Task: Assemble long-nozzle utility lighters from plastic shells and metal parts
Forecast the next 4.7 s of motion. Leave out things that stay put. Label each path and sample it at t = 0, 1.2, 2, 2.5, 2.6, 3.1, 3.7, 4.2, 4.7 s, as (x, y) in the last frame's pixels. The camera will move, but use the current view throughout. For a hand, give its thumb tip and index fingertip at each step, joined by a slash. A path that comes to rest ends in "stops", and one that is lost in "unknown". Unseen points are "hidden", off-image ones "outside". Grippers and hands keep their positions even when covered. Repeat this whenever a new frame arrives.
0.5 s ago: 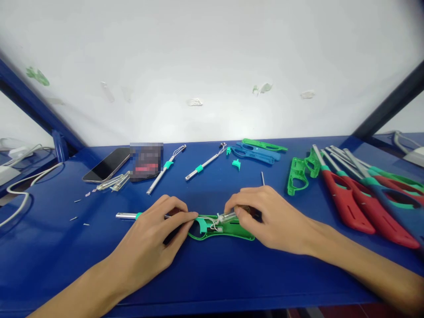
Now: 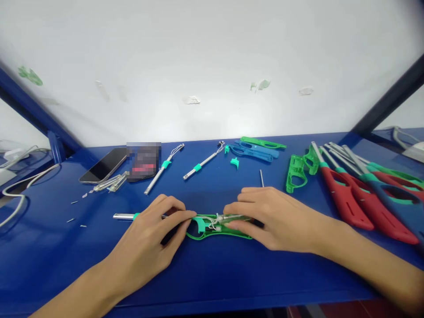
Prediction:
green lighter body with metal nozzle: (205, 226) (205, 227) (207, 230) (209, 231) (209, 231) (209, 231) (207, 234) (202, 235) (192, 241)
clear fuel tank: (232, 218) (227, 222) (223, 224) (223, 226) (223, 225) (225, 226) (228, 227) (234, 223) (234, 223)
left hand: (185, 216)/(199, 214) (184, 218)/(199, 216) (208, 235)/(219, 225) (207, 237)/(218, 233) (207, 238)/(218, 234) (207, 238)/(218, 233) (207, 240)/(219, 231) (201, 238)/(214, 219) (121, 184)/(131, 175)
right hand: (227, 225)/(225, 222) (228, 224)/(224, 220) (227, 229)/(229, 222) (226, 231)/(230, 225) (227, 231)/(229, 225) (229, 228)/(229, 228) (226, 226)/(231, 230) (234, 165)/(241, 175) (236, 163)/(238, 171)

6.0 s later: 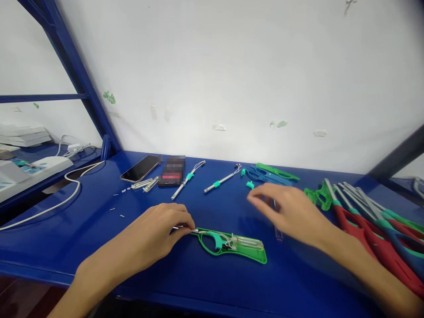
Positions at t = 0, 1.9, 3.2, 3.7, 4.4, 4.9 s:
green lighter body with metal nozzle: (216, 242) (221, 235) stops
green hollow shell half: (311, 195) (311, 195) (286, 200) (295, 184) (308, 182) (309, 203)
right hand: (251, 200)/(249, 201) (254, 199)/(248, 191) (285, 201)/(291, 200) (283, 179)/(293, 180) (284, 176)/(288, 179) (288, 185)/(293, 191)

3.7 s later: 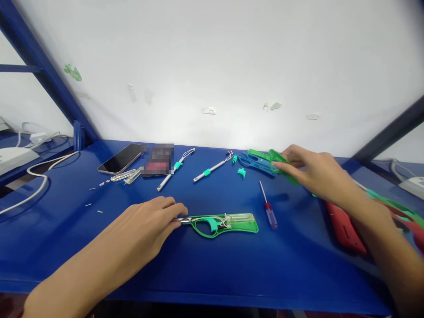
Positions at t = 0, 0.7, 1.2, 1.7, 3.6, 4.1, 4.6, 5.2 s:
green shell cover with teal switch: (261, 155) (261, 155) (261, 155) (268, 155) (138, 191) (185, 192) (218, 201) (220, 222)
green hollow shell half: (286, 168) (300, 165) (298, 188) (291, 190) stops
right hand: (273, 164)/(283, 165) (275, 161)/(278, 164) (278, 171)/(282, 176) (279, 163)/(281, 156) (223, 215)/(209, 184) (224, 215)/(217, 194) (247, 204)/(238, 188) (247, 229)/(238, 215)

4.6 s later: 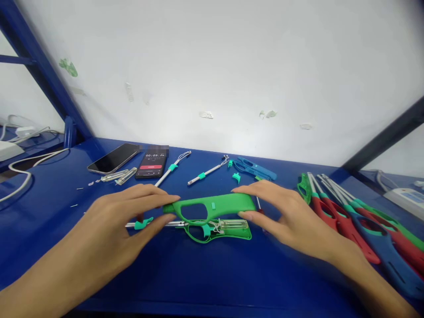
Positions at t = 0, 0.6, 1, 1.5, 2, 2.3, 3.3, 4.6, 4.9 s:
green shell cover with teal switch: (211, 208) (213, 229) (221, 211) (218, 214) (217, 226) (215, 228) (214, 229) (215, 236) (214, 234)
right hand: (241, 210)/(232, 194) (240, 236)/(232, 221) (252, 217)/(242, 206) (245, 221)/(238, 208) (241, 231)/(235, 217) (238, 236)/(233, 222) (239, 244)/(237, 224) (233, 239)/(239, 233) (234, 239)/(242, 233)

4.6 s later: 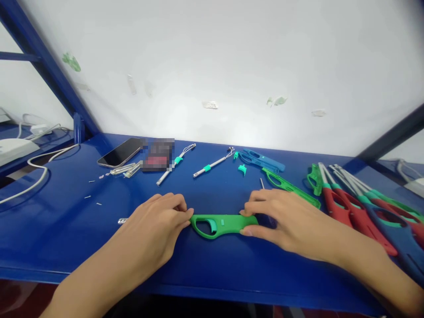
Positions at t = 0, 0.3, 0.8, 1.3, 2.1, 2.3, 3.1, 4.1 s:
green lighter body with metal nozzle: (211, 226) (210, 224) (211, 216) (210, 213) (210, 213) (206, 209) (223, 183) (216, 198)
green shell cover with teal switch: (222, 224) (221, 223) (222, 218) (217, 215) (221, 216) (219, 215) (235, 191) (231, 208)
left hand: (183, 215)/(192, 226) (178, 213)/(189, 224) (185, 211)/(192, 207) (193, 219)/(206, 205) (196, 207)/(202, 213) (190, 203)/(203, 198) (177, 196)/(193, 194) (144, 153)/(164, 148)
right hand: (240, 228)/(246, 223) (240, 228)/(249, 223) (241, 230)/(229, 221) (219, 223)/(221, 216) (219, 231)/(206, 211) (225, 233)/(206, 187) (228, 189)/(223, 169) (223, 211)/(210, 182)

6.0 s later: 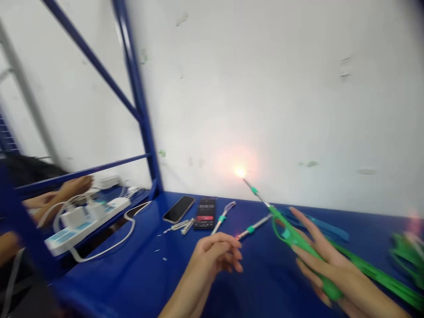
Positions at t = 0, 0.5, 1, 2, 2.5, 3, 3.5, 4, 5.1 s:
green lighter body with metal nozzle: hidden (294, 234) (294, 235) (295, 233) (299, 231) (297, 234) (288, 251) (273, 274) (285, 287)
green shell cover with teal switch: hidden (309, 252) (309, 251) (309, 248) (313, 247) (311, 250) (306, 269) (290, 286) (294, 290)
left hand: (235, 241)/(239, 248) (238, 240)/(238, 249) (238, 240)/(239, 248) (238, 241)/(239, 249) (235, 239)/(241, 249) (241, 241)/(242, 251) (230, 228)/(237, 222) (259, 259)/(253, 247) (281, 286)/(284, 280)

